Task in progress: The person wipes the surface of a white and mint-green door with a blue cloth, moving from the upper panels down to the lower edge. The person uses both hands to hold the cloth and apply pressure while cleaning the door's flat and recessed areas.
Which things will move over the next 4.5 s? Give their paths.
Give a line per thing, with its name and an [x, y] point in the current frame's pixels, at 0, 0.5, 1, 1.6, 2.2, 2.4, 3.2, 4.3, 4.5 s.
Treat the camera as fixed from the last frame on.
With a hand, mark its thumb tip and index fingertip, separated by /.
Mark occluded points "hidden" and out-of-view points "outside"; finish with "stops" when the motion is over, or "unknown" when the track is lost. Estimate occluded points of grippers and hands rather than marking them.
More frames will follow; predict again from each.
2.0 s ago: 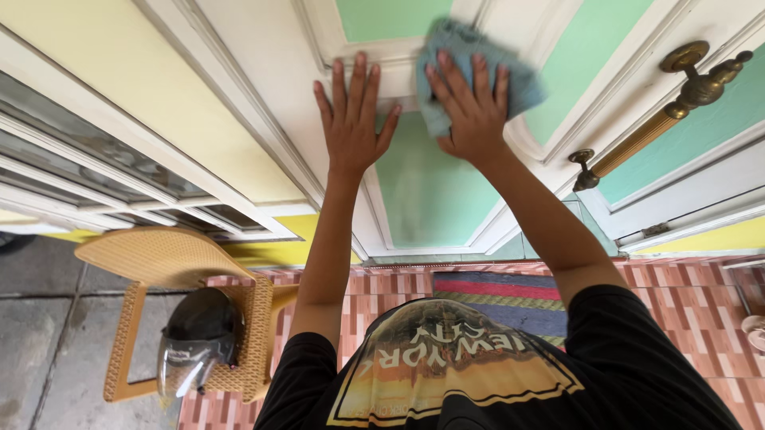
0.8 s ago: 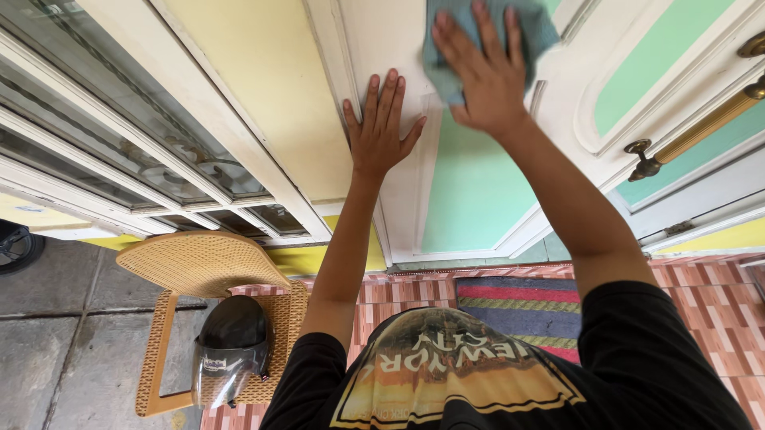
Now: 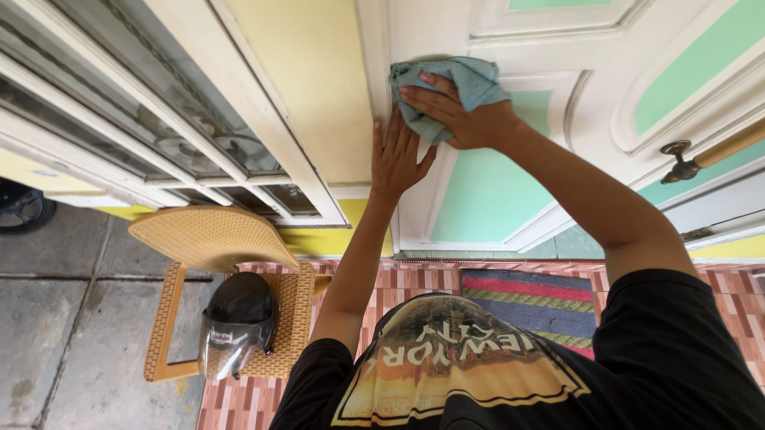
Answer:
blue cleaning cloth: [446, 93] [453, 92] [455, 100] [542, 111] [543, 108] [543, 110] [493, 156] [616, 61] [532, 54]
left hand: [433, 141]/[415, 117] [429, 161]/[394, 119] [432, 165]/[394, 116] [433, 162]/[396, 114] [455, 170]/[424, 124] [464, 173]/[435, 127] [468, 188]/[442, 141] [495, 150]/[473, 96] [504, 105]/[473, 39]
right hand: [442, 130]/[404, 96] [432, 130]/[412, 92] [446, 124]/[419, 98] [503, 123]/[523, 90] [519, 120]/[539, 85] [520, 119]/[556, 81] [478, 157]/[466, 146] [566, 65]/[610, 25] [492, 85]/[502, 32]

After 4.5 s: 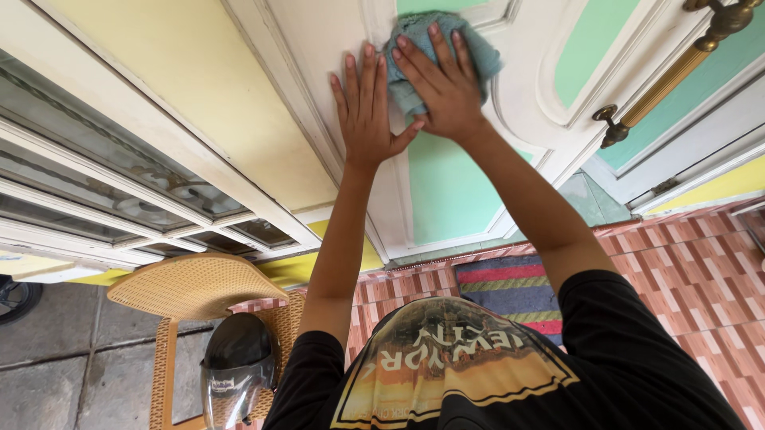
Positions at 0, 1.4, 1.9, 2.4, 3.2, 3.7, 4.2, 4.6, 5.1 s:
blue cleaning cloth: [440, 60] [475, 34] [493, 50] [499, 59] [532, 83] outside [535, 54] [559, 56] [543, 67]
left hand: [421, 115]/[376, 59] [409, 110]/[360, 50] [411, 107]/[360, 50] [409, 91]/[376, 45] [487, 57]/[468, 26] [483, 56]/[464, 27] stops
right hand: [412, 96]/[405, 45] [443, 66]/[444, 19] [463, 68]/[480, 24] [477, 91]/[469, 54] [508, 111]/[501, 74] [530, 27]/outside [501, 85]/[502, 46] [527, 60]/[575, 25] [508, 92]/[521, 53]

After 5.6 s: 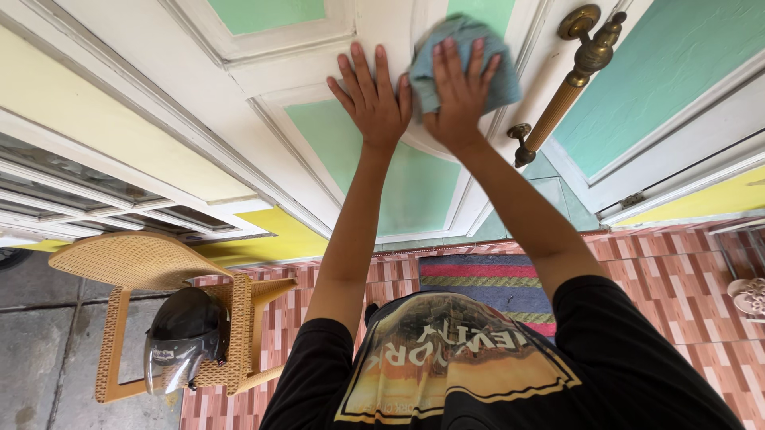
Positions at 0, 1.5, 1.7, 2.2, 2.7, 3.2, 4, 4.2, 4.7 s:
blue cleaning cloth: [464, 67] [453, 159] [426, 147] [432, 158] [481, 182] [449, 149] [366, 146] [368, 153] [358, 173]
left hand: [401, 74]/[377, 47] [396, 160]/[382, 134] [391, 184]/[371, 160] [381, 213]/[356, 195] [405, 231]/[388, 210] [410, 227]/[395, 204] [374, 225]/[359, 203] [354, 229]/[339, 206] [309, 239]/[298, 215]
right hand: [425, 87]/[437, 49] [444, 169]/[425, 159] [418, 162]/[395, 144] [421, 172]/[408, 156] [465, 198]/[461, 175] [439, 163]/[420, 148] [361, 161]/[332, 150] [362, 175]/[330, 160] [350, 187]/[331, 176]

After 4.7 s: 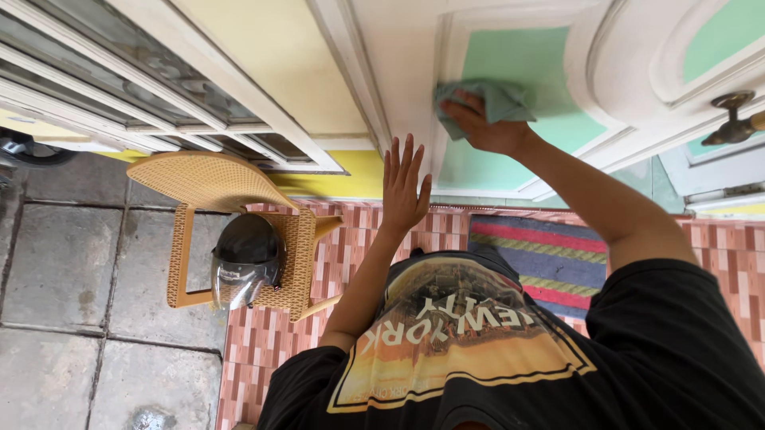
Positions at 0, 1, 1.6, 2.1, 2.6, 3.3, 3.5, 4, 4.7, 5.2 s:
blue cleaning cloth: [482, 105] [498, 55] [501, 53] [538, 50] [565, 51] outside outside outside outside outside
left hand: [426, 174]/[420, 145] [416, 178]/[410, 150] [443, 172]/[444, 143] [447, 171]/[448, 142] [434, 174]/[432, 145] [418, 176]/[415, 149] [426, 169]/[423, 139] [475, 85]/[476, 37] outside outside
right hand: [466, 122]/[449, 105] [451, 81]/[475, 28] [459, 75]/[467, 30] [488, 55]/[531, 19] [538, 44]/[587, 16] outside outside outside outside outside

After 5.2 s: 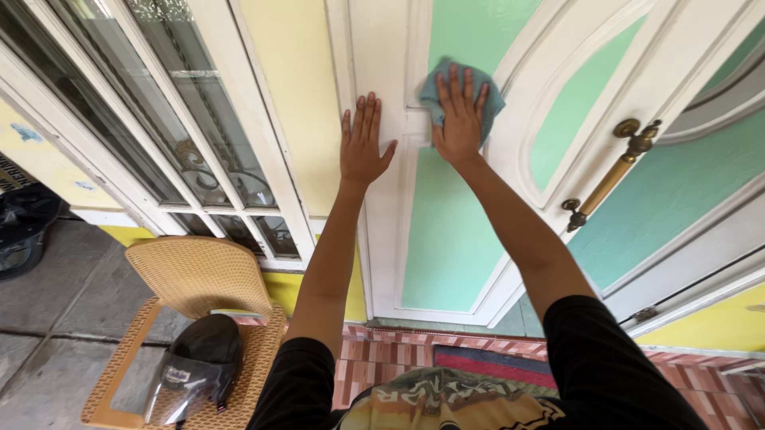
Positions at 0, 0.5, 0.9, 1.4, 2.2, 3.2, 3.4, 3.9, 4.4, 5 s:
blue cleaning cloth: [461, 99] [425, 78] [397, 108] [396, 156] [395, 192] [393, 199] [407, 149] [409, 211] [428, 181] [458, 179]
left hand: [394, 140]/[375, 100] [388, 167]/[374, 129] [385, 170]/[373, 138] [362, 178]/[350, 152] [378, 194]/[348, 152] [361, 181]/[356, 155] [372, 192]/[355, 157] [375, 199]/[356, 161] [378, 197]/[360, 161] [393, 181]/[385, 159]
right hand: [439, 122]/[438, 78] [412, 108]/[398, 61] [399, 135]/[363, 106] [393, 171]/[363, 158] [390, 206]/[367, 194] [389, 207]/[372, 196] [397, 160]/[383, 136] [409, 223]/[388, 211] [412, 189]/[418, 168] [443, 188]/[449, 164]

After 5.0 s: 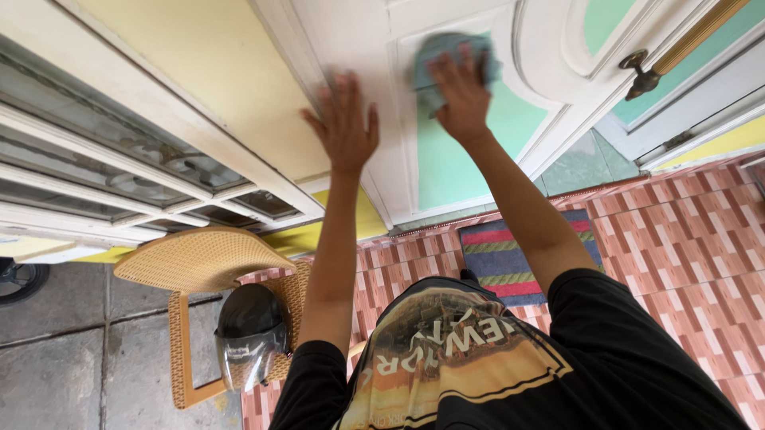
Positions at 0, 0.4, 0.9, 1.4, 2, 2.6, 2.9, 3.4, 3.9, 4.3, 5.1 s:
blue cleaning cloth: [454, 70] [436, 122] [443, 97] [440, 134] [509, 129] [571, 119] [559, 61] [570, 73] [555, 20] [557, 83] outside
left hand: [371, 103]/[351, 76] [385, 111]/[377, 86] [383, 113]/[373, 85] [390, 114]/[371, 84] [399, 117]/[375, 87] [410, 95]/[381, 68] [469, 106]/[462, 77] [511, 74]/[512, 41] [499, 77]/[491, 57] [500, 70]/[500, 39] [454, 91]/[425, 62]
right hand: [437, 89]/[438, 54] [428, 134]/[410, 119] [423, 121]/[406, 105] [434, 141]/[411, 137] [482, 136]/[500, 117] [573, 119]/[570, 113] [517, 83]/[544, 47] [537, 85]/[568, 54] [512, 62]/[518, 17] [518, 100]/[536, 70] [453, 48]/outside

